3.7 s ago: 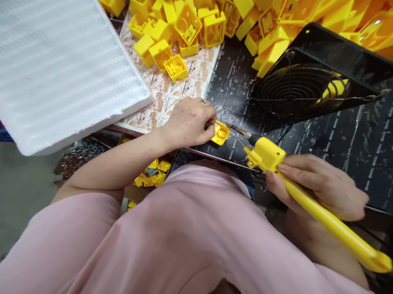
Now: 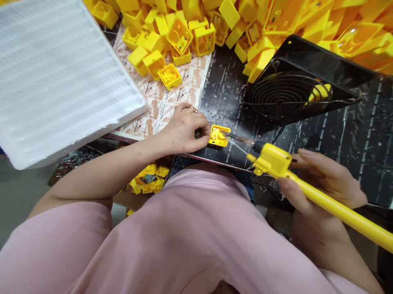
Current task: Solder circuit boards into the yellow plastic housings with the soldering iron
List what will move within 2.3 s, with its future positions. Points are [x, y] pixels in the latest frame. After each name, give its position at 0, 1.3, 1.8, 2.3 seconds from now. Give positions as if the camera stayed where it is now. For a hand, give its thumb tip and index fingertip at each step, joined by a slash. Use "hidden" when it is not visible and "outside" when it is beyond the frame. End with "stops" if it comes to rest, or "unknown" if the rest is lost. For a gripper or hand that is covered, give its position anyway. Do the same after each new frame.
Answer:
yellow plastic housing: [219, 136] [221, 136] [215, 137] [112, 185]
left hand: [207, 136]/[204, 138] [212, 143]/[222, 117] [212, 144]/[220, 118] [114, 192]/[121, 168]

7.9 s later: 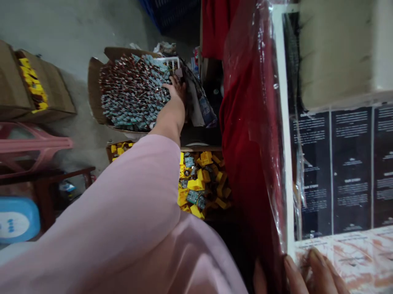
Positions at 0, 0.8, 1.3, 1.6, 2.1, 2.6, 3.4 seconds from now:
white tray of circuit boards: [139, 91] [138, 88] [130, 90] [128, 95] [130, 94] [130, 98] [121, 99]
left hand: [183, 92]/[184, 84] [158, 87]/[151, 56] [146, 94]/[134, 75] [163, 110]/[160, 95] [161, 107]/[159, 91] [177, 114]/[178, 104] [154, 106]/[149, 87]

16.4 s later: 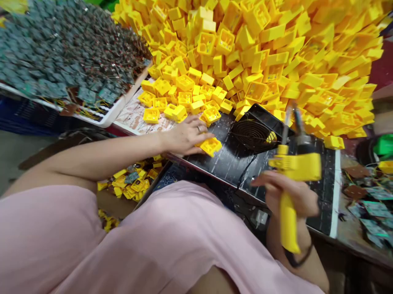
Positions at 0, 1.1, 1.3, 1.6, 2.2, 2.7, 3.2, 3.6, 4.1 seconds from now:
yellow soldering iron: hidden [224, 154] [224, 152] [208, 149] [221, 151] [225, 148] [203, 140] [205, 139] [212, 138]
yellow plastic housing: [211, 146] [211, 156] [211, 156] [211, 156] [211, 157] [213, 156] hidden hidden hidden
yellow plastic housing: hidden [185, 121] [185, 121] [187, 127] [187, 146] stops
small green circuit board with wires: hidden hidden hidden hidden hidden [97, 61] [168, 140] [173, 144] [171, 143]
left hand: [201, 148]/[209, 135] [194, 157]/[200, 145] [195, 151]/[199, 137] [186, 135]/[192, 125] [169, 121]/[170, 118] [96, 57]/[95, 61] [166, 136]/[165, 137] [173, 141]/[173, 141] [173, 141]/[180, 131]

